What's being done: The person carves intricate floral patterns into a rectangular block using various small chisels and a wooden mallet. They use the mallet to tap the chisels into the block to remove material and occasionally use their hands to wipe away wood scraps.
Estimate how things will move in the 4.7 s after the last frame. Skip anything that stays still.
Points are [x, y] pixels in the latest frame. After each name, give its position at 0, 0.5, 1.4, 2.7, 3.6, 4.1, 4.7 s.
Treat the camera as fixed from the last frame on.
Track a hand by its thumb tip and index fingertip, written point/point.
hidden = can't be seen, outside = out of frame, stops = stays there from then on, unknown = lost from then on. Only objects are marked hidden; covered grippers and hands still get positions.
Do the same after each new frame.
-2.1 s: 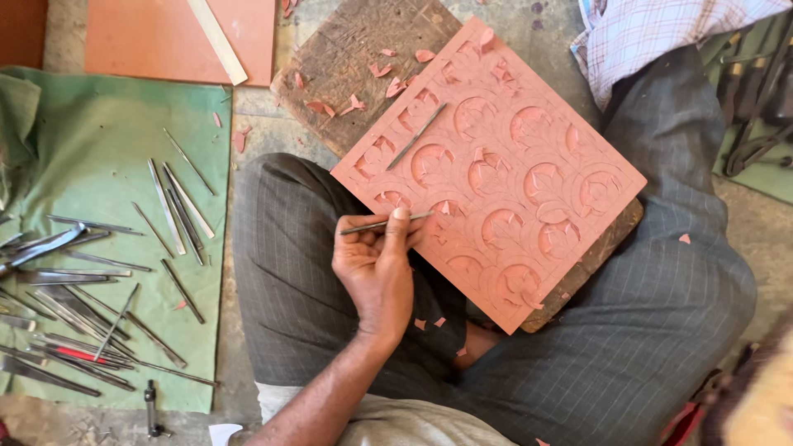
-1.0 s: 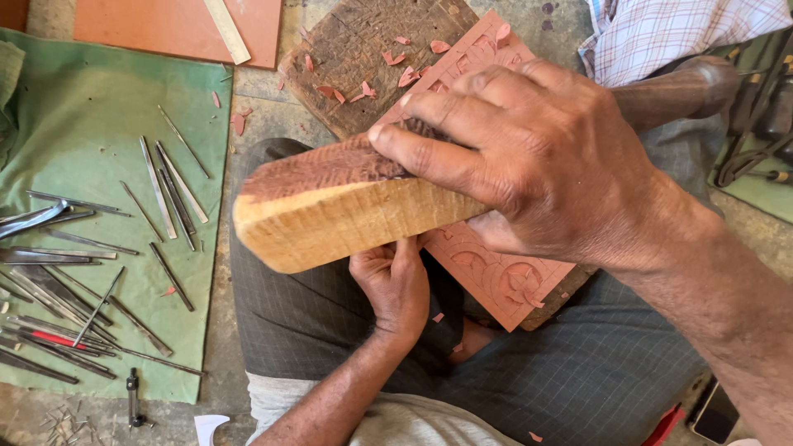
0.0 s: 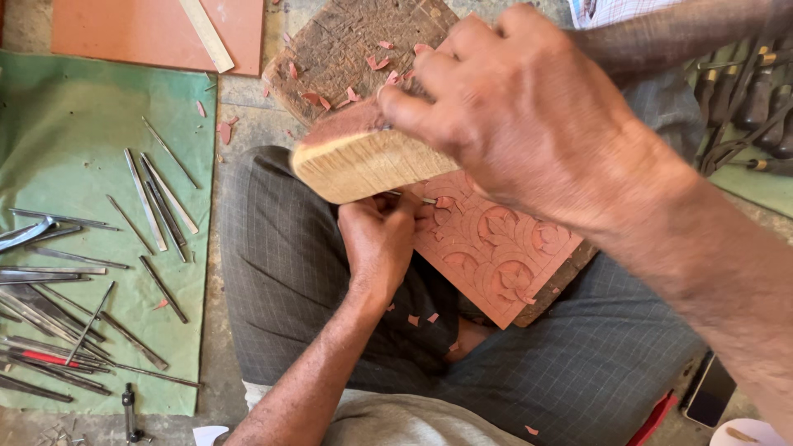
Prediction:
wooden mallet with dark handle: [458, 124] [453, 125] [532, 130] [431, 145] [452, 133] [430, 134] [431, 130]
thin metal chisel: [404, 195] [400, 197] [382, 201] hidden [387, 196] [399, 195] hidden
left hand: [415, 187]/[411, 190] [415, 184]/[405, 188] [398, 194]/[385, 201] [402, 197]/[411, 199] [402, 189]/[391, 183] [411, 186]/[405, 180] [399, 190]/[388, 180]
right hand: [438, 109]/[397, 87] [467, 161]/[405, 77] [532, 156]/[528, 80] [429, 129]/[385, 103] [491, 138]/[417, 80] [455, 126]/[392, 86] [460, 121]/[395, 79]

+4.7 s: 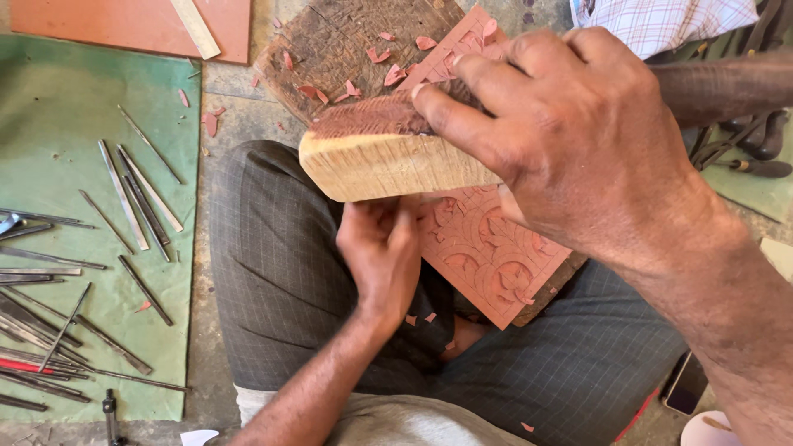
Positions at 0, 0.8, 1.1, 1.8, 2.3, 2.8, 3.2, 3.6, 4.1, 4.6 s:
wooden mallet with dark handle: [465, 142] [426, 182] [426, 182] [453, 158] [469, 135] [489, 123] [537, 128] [589, 146] [618, 162] [578, 147]
thin metal chisel: hidden hidden hidden hidden [410, 191] [419, 180] [462, 249] [480, 264] [486, 257] [413, 179]
left hand: [412, 195]/[400, 184] [406, 216]/[407, 230] [406, 211]/[405, 208] [414, 191]/[420, 192] [418, 182]/[420, 178] [432, 175]/[430, 170] [468, 253]/[459, 244] [494, 272]/[474, 262] [490, 268]/[468, 261] [432, 181]/[420, 182]
right hand: [493, 132]/[430, 88] [430, 161]/[378, 139] [436, 167]/[375, 141] [455, 126]/[408, 101] [508, 138]/[443, 87] [524, 135]/[461, 71] [566, 151]/[534, 76] [607, 185]/[600, 95] [603, 204]/[637, 118] [581, 171]/[589, 96]

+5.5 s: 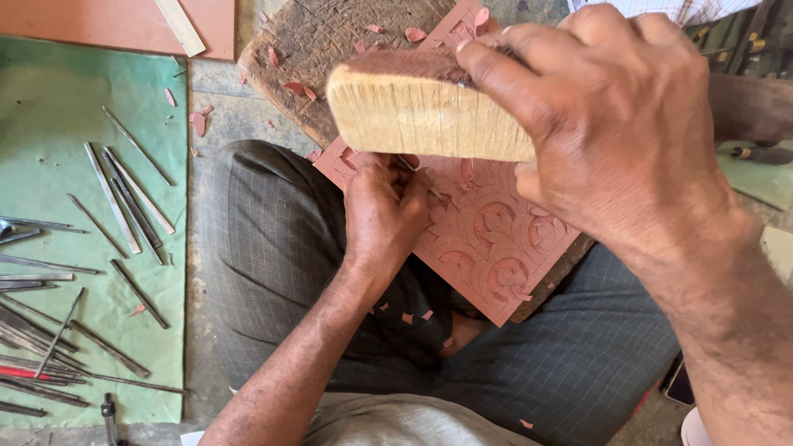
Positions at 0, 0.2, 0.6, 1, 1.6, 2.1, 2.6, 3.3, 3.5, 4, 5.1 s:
wooden mallet with dark handle: [496, 114] [497, 104] [494, 101] [475, 120] [558, 135] [613, 194] [605, 271] [590, 190] [594, 188] [592, 193] [585, 189]
thin metal chisel: [413, 171] [407, 171] [401, 171] [410, 176] [440, 255] [458, 326] [507, 267] [477, 134] stops
thin dark metal chisel: [410, 133] [410, 133] [410, 133] [410, 133] [410, 133] [410, 133] [410, 133] [447, 133] [474, 130] [453, 208] [440, 224]
left hand: [422, 174]/[415, 164] [426, 181]/[416, 172] [419, 172]/[406, 168] [421, 176]/[416, 170] [454, 265]/[440, 261] [459, 338]/[453, 330] [491, 283]/[489, 279] [411, 109]/[417, 89] [426, 135]/[436, 118] [421, 192]/[411, 183] [413, 208]/[404, 212]
right hand: [523, 129]/[474, 53] [536, 128]/[497, 45] [518, 135]/[495, 43] [520, 137]/[470, 65] [553, 167]/[575, 77] [576, 239]/[626, 177] [574, 307]/[623, 272] [554, 228]/[617, 186] [559, 227]/[621, 187] [558, 228]/[618, 187] [553, 226]/[610, 192]

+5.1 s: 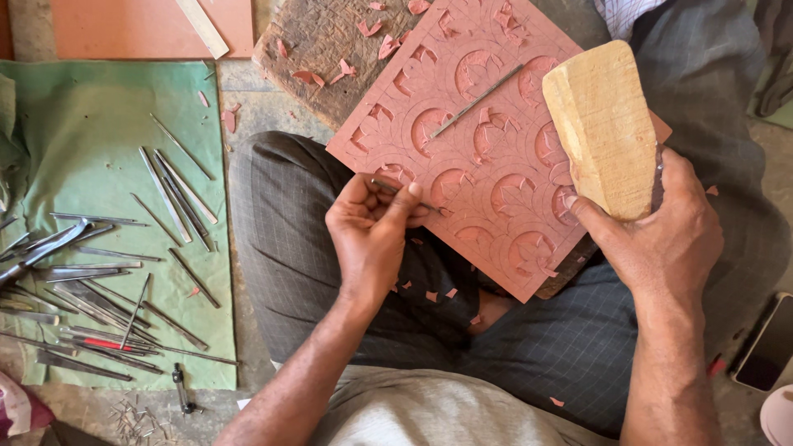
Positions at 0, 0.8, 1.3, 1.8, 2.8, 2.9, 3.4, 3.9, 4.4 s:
wooden mallet with dark handle: [610, 155] [614, 158] [614, 156] [610, 158] [621, 186] stops
thin dark metal chisel: [408, 197] [416, 156] [430, 168] [399, 161] [468, 194] [446, 182] [426, 168] [408, 155] [420, 169]
left hand: [414, 186]/[405, 190] [422, 149]/[414, 150] [443, 167]/[431, 181] [420, 156]/[407, 163] [474, 253]/[474, 239] [477, 267]/[479, 254] [471, 258]/[465, 251] [472, 245]/[471, 236] [474, 252]/[477, 235]
right hand: [575, 199]/[643, 156] [583, 205]/[651, 152] [581, 203]/[652, 149] [579, 206]/[651, 153] [527, 226]/[514, 199] [508, 212]/[505, 195] [505, 209]/[509, 214] [495, 196]/[496, 182] [496, 207]/[496, 196]

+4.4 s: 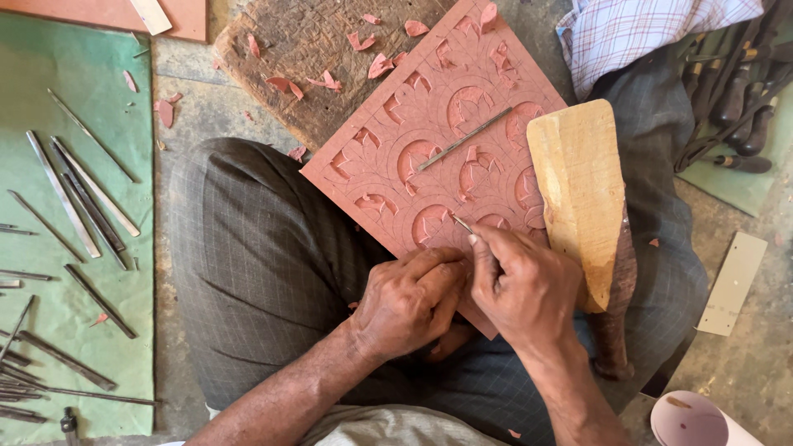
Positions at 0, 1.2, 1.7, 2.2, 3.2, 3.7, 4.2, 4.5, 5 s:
thin dark metal chisel: [473, 232] [469, 234] [473, 231] [456, 239] [417, 258] [448, 166] [448, 172] [474, 214] [484, 267]
left hand: [457, 284]/[463, 268] [453, 280]/[462, 265] [455, 280]/[463, 268] [455, 279]/[462, 269] [442, 289]/[437, 263] [460, 158]/[445, 149] [454, 156]/[441, 156] [478, 196]/[462, 191] [494, 282]/[487, 264]
right hand: [478, 239]/[478, 228] [469, 232]/[471, 221] [476, 236]/[477, 222] [478, 230]/[480, 213] [618, 274]/[644, 262] [627, 312]/[653, 306] [631, 314]/[650, 305] [631, 310]/[651, 301] [634, 299]/[656, 295]

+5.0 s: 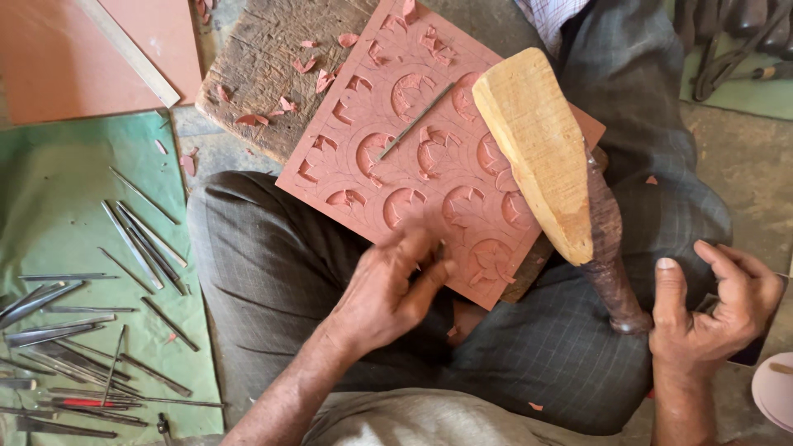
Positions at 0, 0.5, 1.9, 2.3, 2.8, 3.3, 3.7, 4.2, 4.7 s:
wooden mallet with dark handle: [555, 181] [555, 181] [754, 275] [756, 272] [751, 308] hidden hidden hidden hidden
thin dark metal chisel: [439, 254] [448, 306] [518, 314] hidden hidden hidden hidden [438, 239] [323, 141]
left hand: [450, 267]/[442, 251] [456, 324]/[442, 320] [512, 327]/[493, 324] [532, 257]/[510, 260] [473, 275]/[463, 263] [448, 249]/[444, 244] [423, 209]/[407, 217] [442, 234]/[434, 240] [329, 151]/[319, 157]
right hand: [669, 272]/[695, 263] [664, 272]/[690, 260] [726, 318]/[699, 279] [731, 308]/[708, 275] [741, 327]/[710, 300] [655, 343]/[664, 344] [671, 343]/[677, 347] [692, 317]/[702, 313] [460, 178]/[436, 147]

